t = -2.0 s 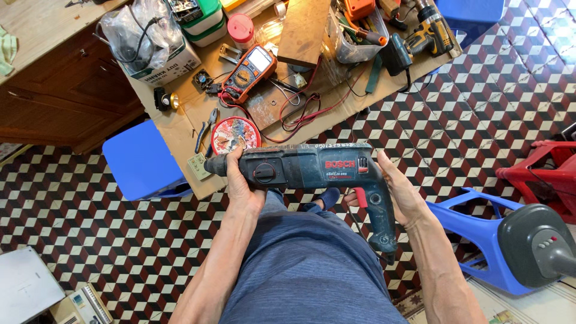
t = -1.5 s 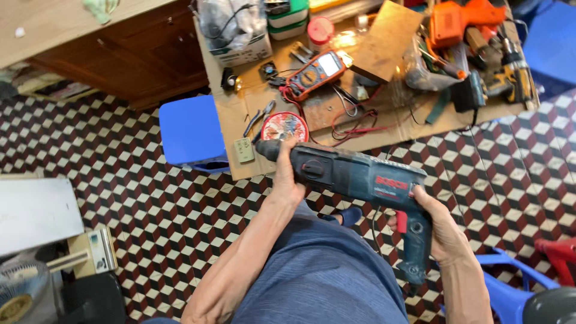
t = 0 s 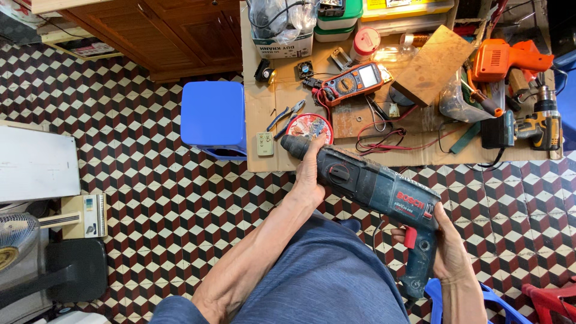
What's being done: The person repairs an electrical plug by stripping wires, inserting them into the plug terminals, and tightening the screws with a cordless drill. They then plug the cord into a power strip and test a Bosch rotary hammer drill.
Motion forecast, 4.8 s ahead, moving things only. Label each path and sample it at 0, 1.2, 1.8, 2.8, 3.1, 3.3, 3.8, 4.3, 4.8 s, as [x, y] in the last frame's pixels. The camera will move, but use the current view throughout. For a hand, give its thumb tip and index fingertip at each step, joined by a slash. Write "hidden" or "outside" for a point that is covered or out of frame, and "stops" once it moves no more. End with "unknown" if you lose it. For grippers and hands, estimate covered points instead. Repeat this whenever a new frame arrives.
blue Bosch rotary hammer drill: [383, 191] [382, 194] [378, 193] [378, 193] [384, 189] [377, 186] [372, 188] [368, 180] [372, 178]
left hand: [321, 138]/[326, 145] [320, 139]/[327, 147] [314, 144]/[320, 150] [313, 144]/[319, 149] [318, 144]/[321, 149] [318, 144]/[320, 148] [321, 145]/[319, 148] [330, 142]/[330, 145] [337, 143]/[334, 144]
right hand: [440, 207]/[410, 207] [438, 209]/[413, 209] [434, 207]/[409, 210] [422, 202]/[417, 204] [350, 192]/[365, 180] [335, 187]/[351, 183] [335, 188]/[350, 187] [338, 184]/[359, 184] [347, 175]/[361, 195]

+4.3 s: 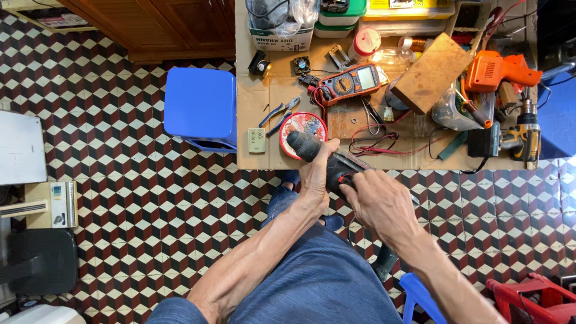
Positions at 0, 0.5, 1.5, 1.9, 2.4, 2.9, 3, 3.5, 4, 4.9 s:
blue Bosch rotary hammer drill: [371, 184] [374, 183] [376, 184] [377, 184] [388, 193] [372, 193] [371, 192] [367, 194] [362, 196] [351, 195]
left hand: [333, 144]/[332, 146] [341, 145]/[337, 145] [352, 150]/[346, 148] [374, 161]/[364, 152] [324, 133]/[328, 138] [311, 135]/[314, 140] [313, 137]/[315, 141] [308, 138]/[313, 144] [305, 144]/[308, 149] [294, 146]/[301, 153]
right hand: [341, 188]/[362, 189] [349, 179]/[361, 198] [356, 186]/[363, 203] [381, 189]/[354, 215] [446, 227]/[411, 215] [410, 232]/[392, 220] [408, 232]/[391, 222] [403, 232]/[387, 224] [399, 230]/[382, 225] [390, 226]/[376, 221]

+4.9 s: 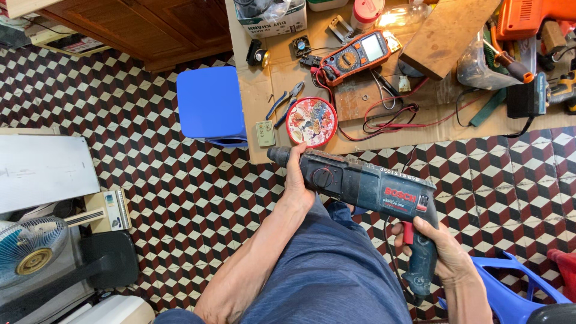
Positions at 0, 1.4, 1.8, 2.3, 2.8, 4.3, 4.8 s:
blue Bosch rotary hammer drill: [370, 188] [367, 188] [366, 188] [363, 187] [360, 186] [360, 179] [361, 178]
left hand: [301, 143]/[311, 148] [300, 145]/[310, 150] [299, 146]/[309, 150] [296, 145]/[304, 148] [292, 141]/[304, 145] [288, 132]/[303, 134] [289, 132]/[304, 135]
right hand: [417, 218]/[402, 212] [413, 217]/[401, 212] [413, 218]/[399, 213] [410, 220]/[395, 209] [410, 218]/[398, 207] [412, 209]/[412, 203] [413, 209]/[414, 204]

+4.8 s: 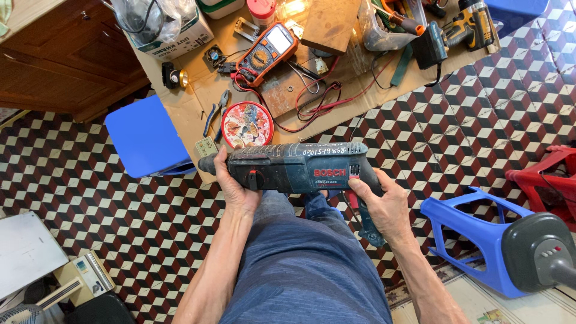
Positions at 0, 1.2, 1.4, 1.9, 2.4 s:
blue Bosch rotary hammer drill: [301, 169] [282, 173] [262, 194] [259, 200] [260, 199]
left hand: [221, 147]/[238, 145] [224, 150]/[255, 147] [216, 153]/[253, 152] [206, 155]/[237, 152] [189, 139]/[226, 122]
right hand: [353, 182]/[356, 177] [331, 224]/[334, 200] [330, 243]/[308, 210] [338, 245]/[305, 216] [330, 234]/[310, 215]

